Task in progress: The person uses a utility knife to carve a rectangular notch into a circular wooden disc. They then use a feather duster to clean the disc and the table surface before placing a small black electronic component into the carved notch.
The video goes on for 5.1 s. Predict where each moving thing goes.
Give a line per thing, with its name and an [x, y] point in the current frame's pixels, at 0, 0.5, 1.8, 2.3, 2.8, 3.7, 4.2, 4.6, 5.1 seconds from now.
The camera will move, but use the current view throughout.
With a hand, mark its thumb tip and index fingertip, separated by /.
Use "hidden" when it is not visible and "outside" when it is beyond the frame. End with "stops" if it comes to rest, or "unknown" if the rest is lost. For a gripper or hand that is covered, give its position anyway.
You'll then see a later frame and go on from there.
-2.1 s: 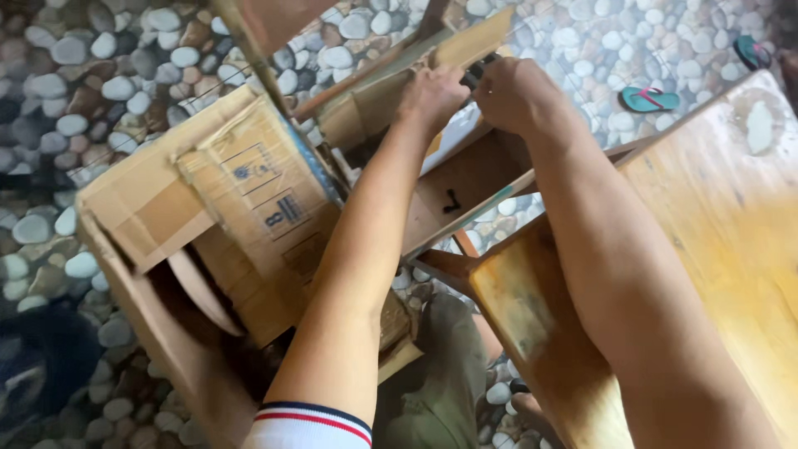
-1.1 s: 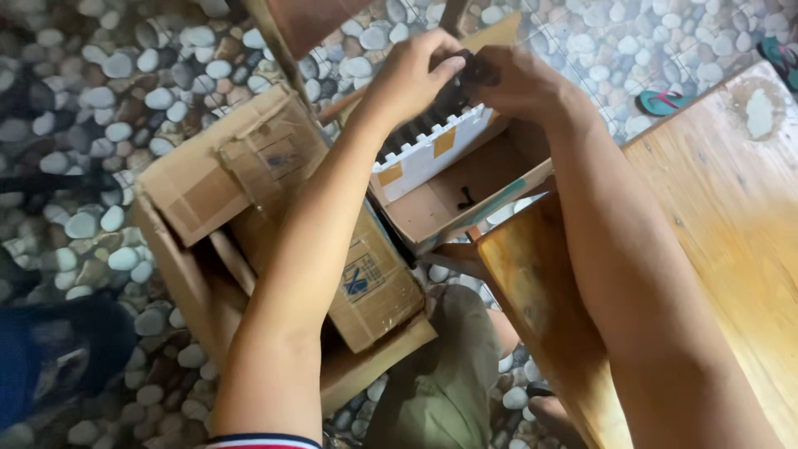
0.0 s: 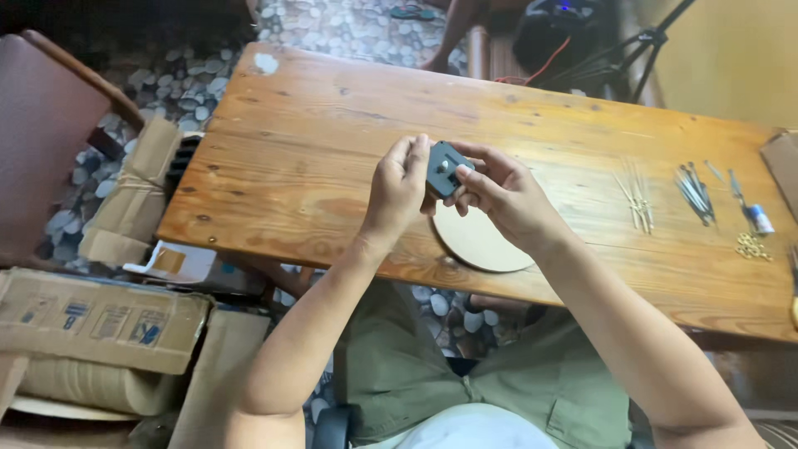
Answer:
black square clock movement: [446, 170] [517, 190] [566, 193] [587, 185] [580, 195] [538, 208] [531, 207] stops
round wooden disc with square notch: [486, 224] [486, 224] [522, 234] [538, 205] [539, 196] [541, 188] [542, 187] [541, 188] [535, 185]
left hand: [423, 136]/[440, 152] [503, 202]/[519, 179] [490, 188]/[471, 190] [493, 168]/[497, 148] [487, 159]/[491, 139] [499, 161]/[503, 148] [502, 161]/[506, 147] stops
right hand: [462, 171]/[453, 146] [537, 186]/[522, 184] [603, 192]/[578, 209] [627, 185]/[597, 197] [621, 186]/[604, 178] [569, 207]/[562, 181] [558, 204]/[554, 184] [555, 206]/[557, 178] [525, 230]/[542, 179]

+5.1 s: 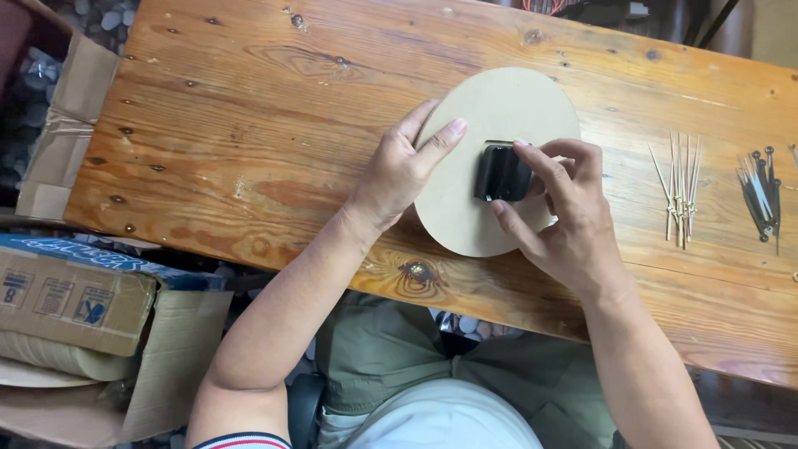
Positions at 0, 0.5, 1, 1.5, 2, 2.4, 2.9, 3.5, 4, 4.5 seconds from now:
black square clock movement: [504, 173] [503, 174] [503, 175] [505, 173] [514, 170] [515, 158] stops
round wooden disc with square notch: [496, 162] [496, 163] [497, 163] [500, 162] [497, 142] [505, 144] stops
left hand: [471, 120]/[475, 98] [476, 131]/[478, 99] [479, 138]/[478, 101] [478, 133]/[481, 98] [461, 124]/[462, 90] [463, 143]/[466, 93] [462, 149]/[476, 93] [460, 155]/[476, 96] [458, 155]/[475, 99] [466, 159]/[474, 105]
right hand: [498, 202]/[518, 139] [496, 203]/[514, 139] [499, 203]/[515, 138] [500, 202]/[516, 138] [502, 202]/[544, 137] [490, 189]/[552, 140] [484, 183]/[550, 134] [494, 188]/[546, 127] [491, 191]/[543, 133] [492, 191]/[546, 133]

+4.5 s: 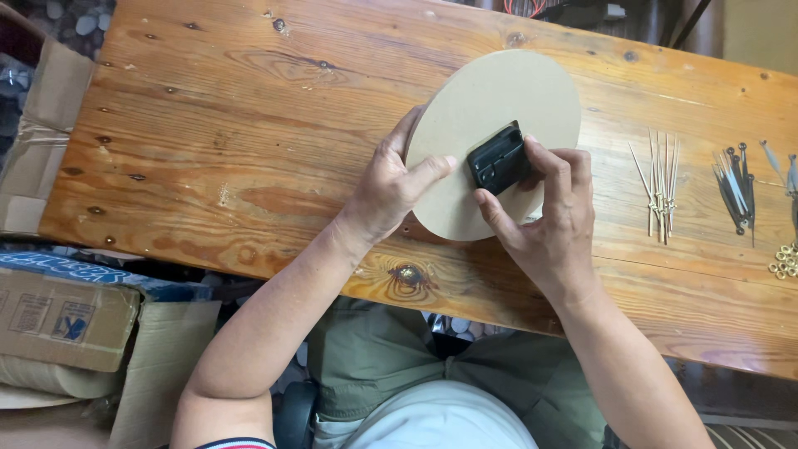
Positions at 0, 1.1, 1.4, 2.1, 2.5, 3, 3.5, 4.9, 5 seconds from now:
black square clock movement: [500, 158] [494, 157] [497, 156] [500, 155] [503, 151] [502, 148] [510, 143] [501, 157] [501, 158]
left hand: [452, 162]/[458, 108] [485, 155]/[462, 132] [482, 154]/[459, 132] [473, 182]/[462, 147] [476, 169]/[475, 149] [457, 137]/[461, 156] [449, 134]/[469, 160] [479, 182]/[470, 170] [481, 180]/[470, 166]
right hand: [479, 193]/[530, 134] [468, 187]/[524, 134] [470, 188]/[522, 134] [476, 190]/[528, 132] [481, 186]/[532, 130] [481, 182]/[532, 126] [489, 172]/[539, 120] [498, 190]/[517, 127] [502, 190]/[516, 131]

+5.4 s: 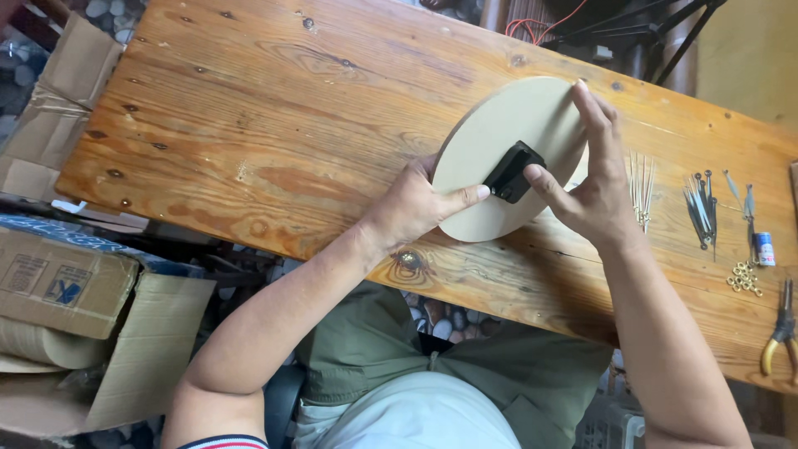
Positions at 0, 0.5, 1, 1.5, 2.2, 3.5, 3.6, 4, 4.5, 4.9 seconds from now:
black square clock movement: [514, 172] [517, 177] [524, 187] [523, 190] [523, 194] [526, 202] [526, 204] hidden hidden hidden
round wooden disc with square notch: [509, 158] [513, 163] [521, 171] [517, 175] [517, 180] [517, 186] [518, 186] [557, 231] [567, 275] [574, 281]
left hand: [486, 191]/[486, 171] [487, 195]/[485, 177] [492, 208]/[495, 189] [491, 207]/[491, 195] [492, 212]/[485, 208] [493, 219]/[488, 216] [492, 221]/[487, 220] [506, 263]/[532, 232] [505, 277]/[520, 276] [490, 260]/[505, 263]
right hand: [529, 167]/[577, 89] [530, 174]/[594, 86] [517, 178]/[602, 99] [511, 181]/[597, 100] [514, 188]/[599, 106] [535, 206]/[601, 115] [534, 209]/[604, 117] [642, 217]/[668, 215] [674, 302]/[677, 287] [679, 319]/[688, 304]

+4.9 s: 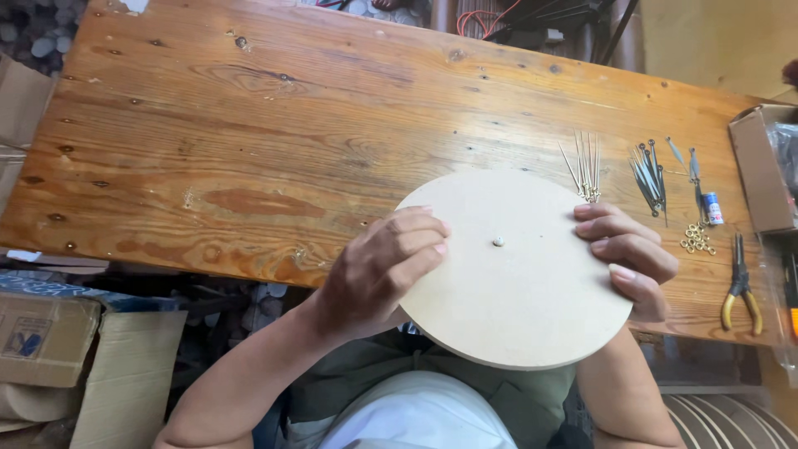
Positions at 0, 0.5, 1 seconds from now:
round wooden disc with square notch: [511, 267] [511, 284] [515, 279]
left hand: [431, 256]/[439, 258] [404, 256]/[399, 242] [419, 257]/[412, 258]
right hand: [614, 290]/[620, 274] [614, 305]/[621, 294] [614, 290]/[616, 270]

